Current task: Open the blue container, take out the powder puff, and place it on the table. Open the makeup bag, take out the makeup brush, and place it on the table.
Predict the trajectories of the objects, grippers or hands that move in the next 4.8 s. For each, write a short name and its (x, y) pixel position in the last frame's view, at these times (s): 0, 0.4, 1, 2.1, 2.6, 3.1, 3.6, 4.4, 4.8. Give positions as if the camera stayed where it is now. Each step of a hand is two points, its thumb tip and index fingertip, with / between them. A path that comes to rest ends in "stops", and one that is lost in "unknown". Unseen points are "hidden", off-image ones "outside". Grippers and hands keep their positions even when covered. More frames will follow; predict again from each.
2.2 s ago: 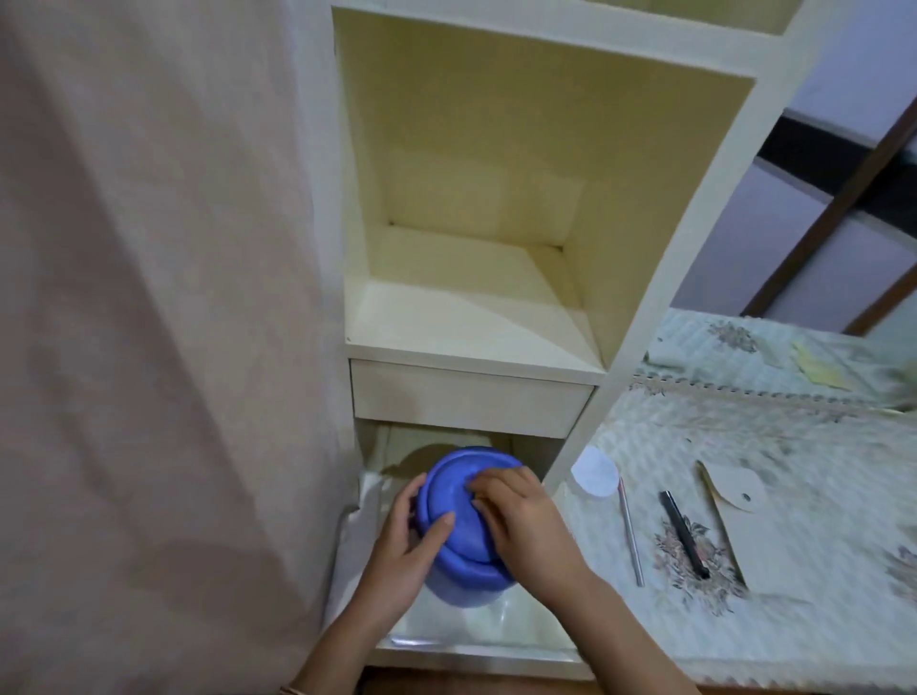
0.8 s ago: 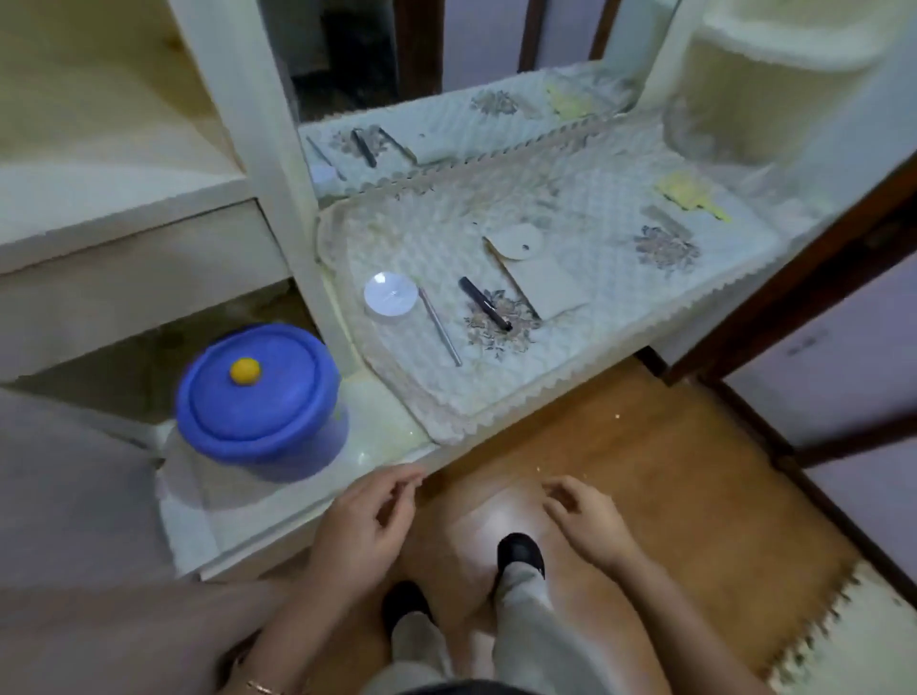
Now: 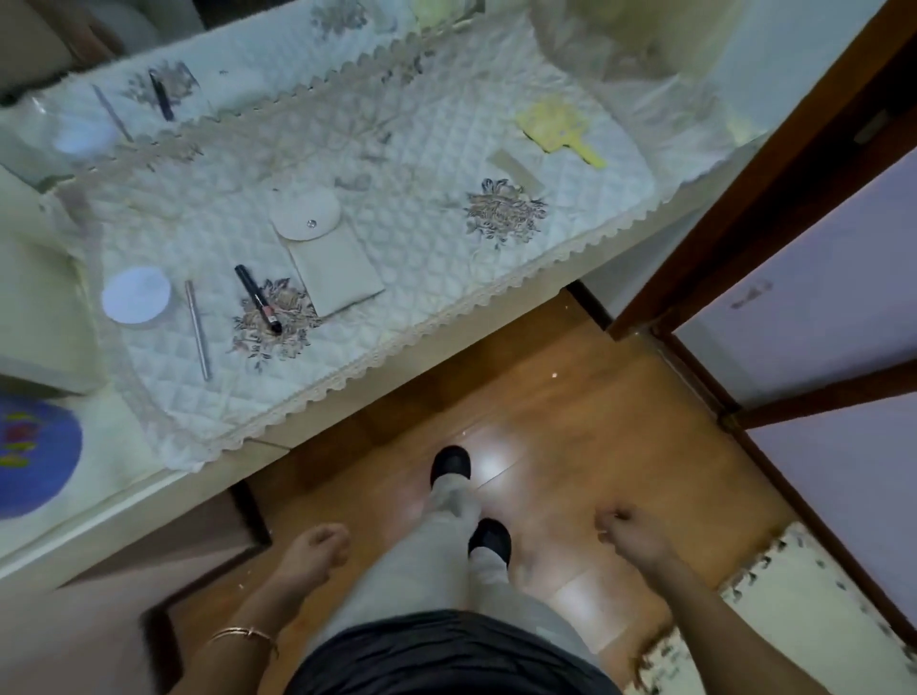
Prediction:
white snap-flap makeup pouch: (324, 249) (324, 249) (324, 249) (395, 177) (412, 177) (411, 207) (385, 249) (416, 220) (382, 248)
silver fan-tip makeup brush: hidden hidden hidden hidden hidden hidden (420, 115) (484, 214) (484, 214)
thin silver makeup brush: hidden hidden hidden hidden hidden hidden (415, 113) (477, 219) (477, 219)
left hand: (350, 531)/(354, 536) (379, 435)/(383, 438) (309, 266)/(313, 271) (399, 180)/(388, 171) (417, 165)/(410, 155) (420, 192)/(410, 174) (394, 227)/(383, 227) (423, 201)/(410, 201) (390, 235)/(375, 237)
right hand: (600, 517)/(598, 528) (570, 405)/(572, 412) (359, 216)/(341, 208) (391, 44)/(391, 48) (405, 88)/(401, 88) (405, 143)/(411, 133) (442, 47)/(448, 34) (405, 156)/(412, 143) (433, 130)/(435, 133)

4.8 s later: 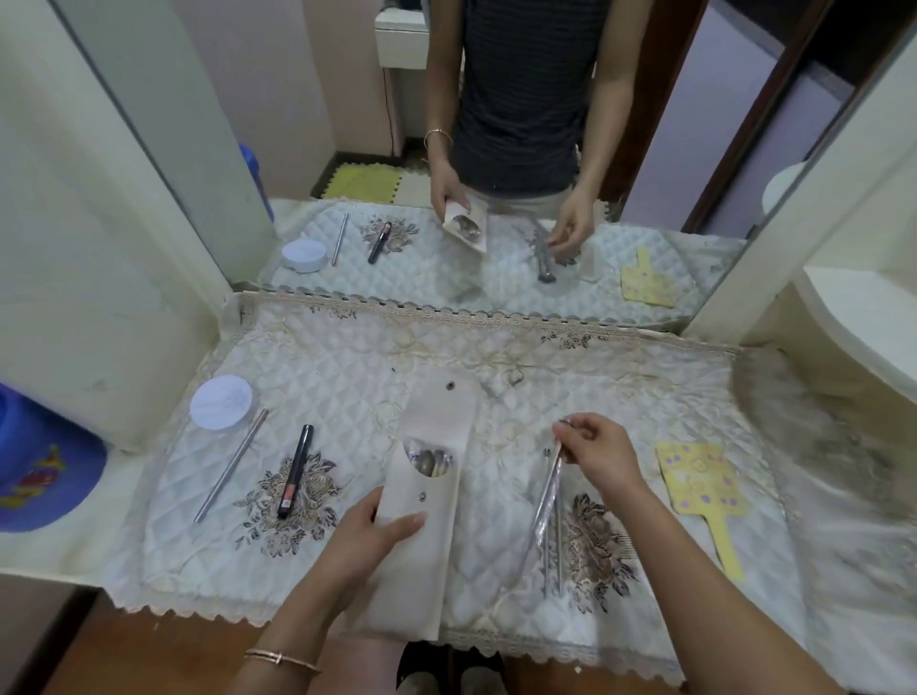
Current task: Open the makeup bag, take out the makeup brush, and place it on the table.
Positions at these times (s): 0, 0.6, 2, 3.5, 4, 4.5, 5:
white snap-flap makeup pouch: (415, 523) (435, 536) (491, 512) (441, 484) stops
black makeup pen: (295, 470) (295, 470) (295, 470) (349, 474) (311, 494) stops
slim silver makeup pencil: (231, 466) (231, 466) (231, 466) (231, 466) (231, 466) (254, 450) (309, 450)
thin silver makeup brush: (549, 487) (525, 503) stops
left hand: (430, 520)/(421, 501) (448, 505)/(447, 491) (466, 490)/(443, 460) (399, 493)/(382, 490) (286, 470)/(290, 471) (242, 466)/(244, 470) (298, 464)/(301, 463)
right hand: (552, 425)/(553, 429) (476, 409)/(472, 407) (564, 513)/(562, 489) (412, 480)/(419, 479) (411, 475)/(417, 470) (316, 440)/(327, 433) (348, 410)/(351, 413)

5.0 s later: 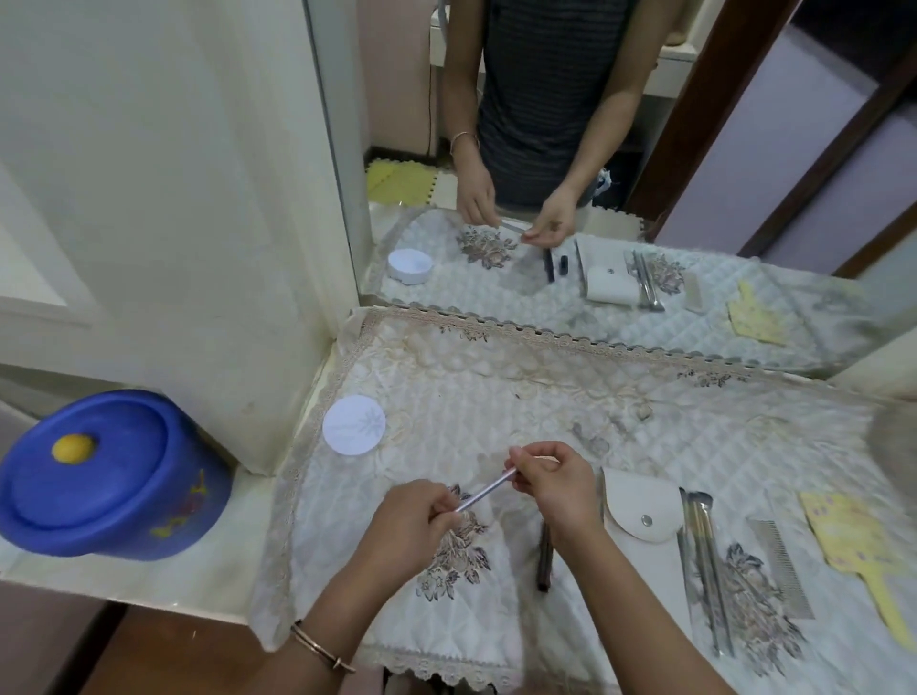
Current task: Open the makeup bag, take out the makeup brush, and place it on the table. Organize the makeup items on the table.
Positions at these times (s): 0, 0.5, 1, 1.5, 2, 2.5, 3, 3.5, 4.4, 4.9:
round white powder compact: (354, 426) (354, 426) (354, 426) (354, 426) (354, 459) (414, 489) (450, 508) (455, 510) (466, 516) (468, 510)
black makeup pen: (545, 556) (545, 556) (545, 556) (545, 556) (545, 556) (545, 556) (545, 556) (545, 556) (545, 556) (548, 535)
slim silver makeup pencil: (484, 492) (476, 533) (490, 540) (491, 555) stops
small silver pencil cap: hidden (531, 515) hidden hidden hidden (522, 538) (522, 538) (520, 533) (516, 525) (510, 535)
left hand: (464, 504)/(462, 501) (490, 531)/(483, 533) (504, 542)/(490, 533) (336, 532)/(342, 523) (361, 493)/(310, 447) (427, 532)/(396, 460) (468, 554)/(432, 488) (468, 560)/(428, 485) (479, 560)/(446, 489) (493, 562)/(474, 499)
right hand: (513, 447)/(522, 452) (518, 488)/(536, 491) (522, 501)/(522, 499) (377, 453)/(381, 416) (333, 479)/(345, 426) (419, 431)/(426, 458) (454, 415)/(480, 463) (504, 506)/(503, 493) (515, 520)/(521, 551) (543, 532)/(551, 539)

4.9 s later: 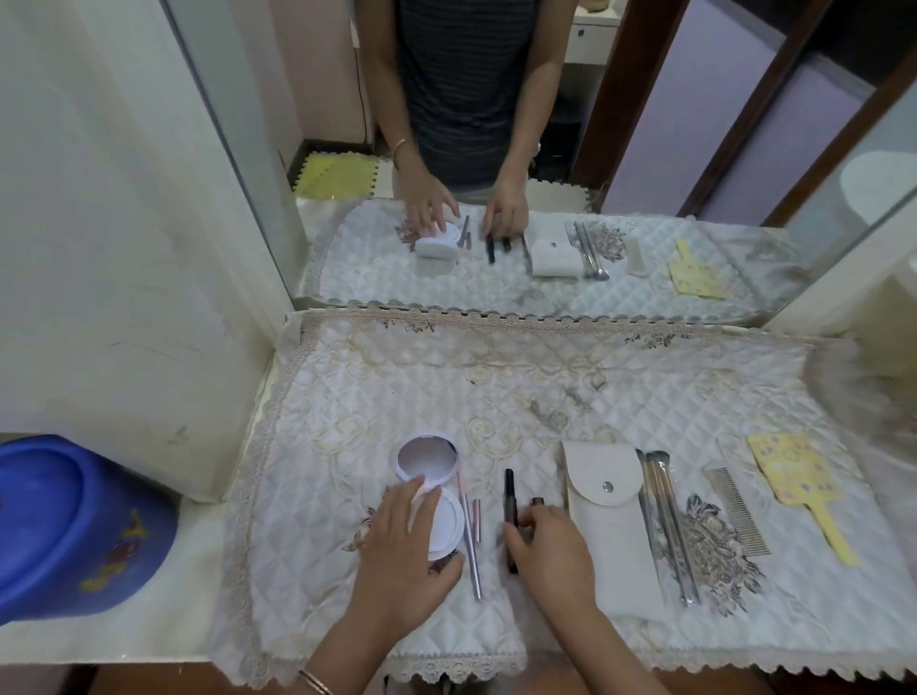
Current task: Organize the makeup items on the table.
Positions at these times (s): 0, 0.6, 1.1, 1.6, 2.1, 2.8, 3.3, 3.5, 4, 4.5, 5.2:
white snap-flap makeup pouch: (612, 527) (612, 527) (612, 527) (582, 525) (547, 533) (542, 530) stops
black makeup pen: (510, 519) (488, 533) (488, 527) stops
short black pen cap: (537, 504) (533, 517) (501, 528) stops
silver fan-tip makeup brush: (676, 526) (676, 526) (676, 526) (676, 526) (676, 526) (661, 498) (617, 502) (609, 507) (621, 518) stops
thin silver makeup brush: (666, 526) (666, 526) (666, 526) (666, 526) (666, 526) (638, 496) (593, 508) stops
thin silver makeup brush: (651, 513) (651, 513) (651, 513) (651, 513) (651, 513) (626, 493) (583, 500) (578, 493) (576, 504) stops
small pale comb: (735, 510) (735, 510) (735, 510) (735, 510) (735, 510) (735, 510) (735, 510) (735, 510) (705, 496) (630, 522) (624, 527)
left hand: (461, 554)/(437, 492) (477, 582)/(472, 524) (498, 587)/(486, 522) (511, 588)/(502, 527) (527, 560)/(515, 514) (583, 547)/(547, 506) (591, 565)/(570, 520) (605, 589)/(586, 534) (641, 603)/(611, 552) (626, 602)/(598, 558) (667, 570)/(621, 538)
right hand: (509, 515)/(519, 520) (524, 517)/(531, 495) (523, 520)/(521, 497) (550, 534)/(589, 477) (586, 528)/(594, 496) (648, 544)/(618, 493) (606, 570)/(584, 548) (609, 571)/(588, 548) (712, 518)/(706, 496) (687, 579)/(627, 525) (781, 494)/(790, 461)

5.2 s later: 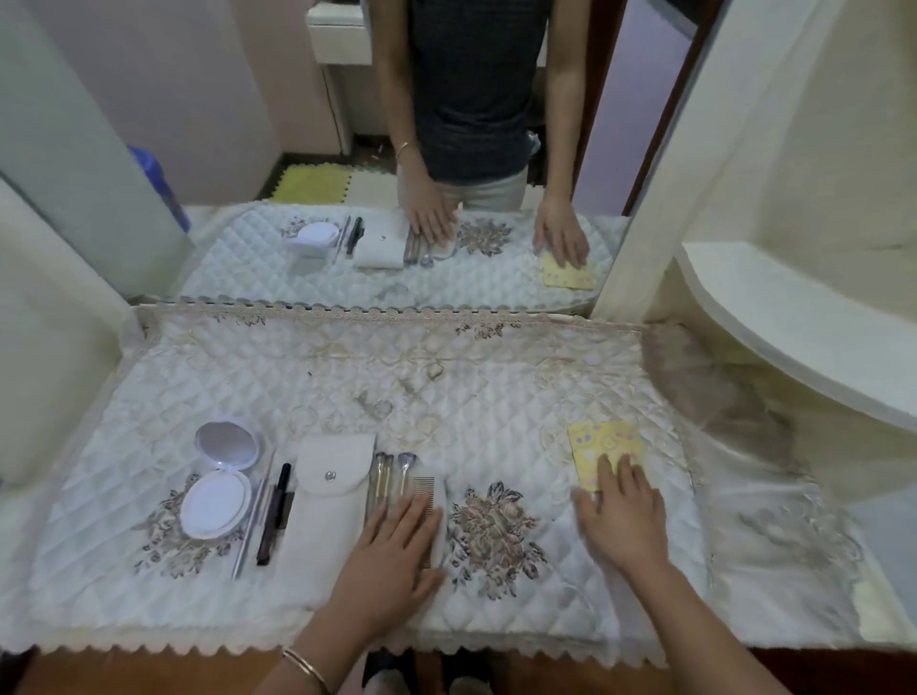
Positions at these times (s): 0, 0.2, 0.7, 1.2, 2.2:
yellow hand mirror: (606, 456) (545, 475) (484, 505) stops
left hand: (443, 553)/(428, 525) (443, 552)/(427, 528) (428, 580)/(417, 536) (390, 559)/(384, 533) (337, 589)/(337, 557)
right hand: (579, 481)/(605, 449) (526, 515)/(531, 490) (473, 569)/(479, 545) (442, 559)/(482, 505) (464, 560)/(478, 517)

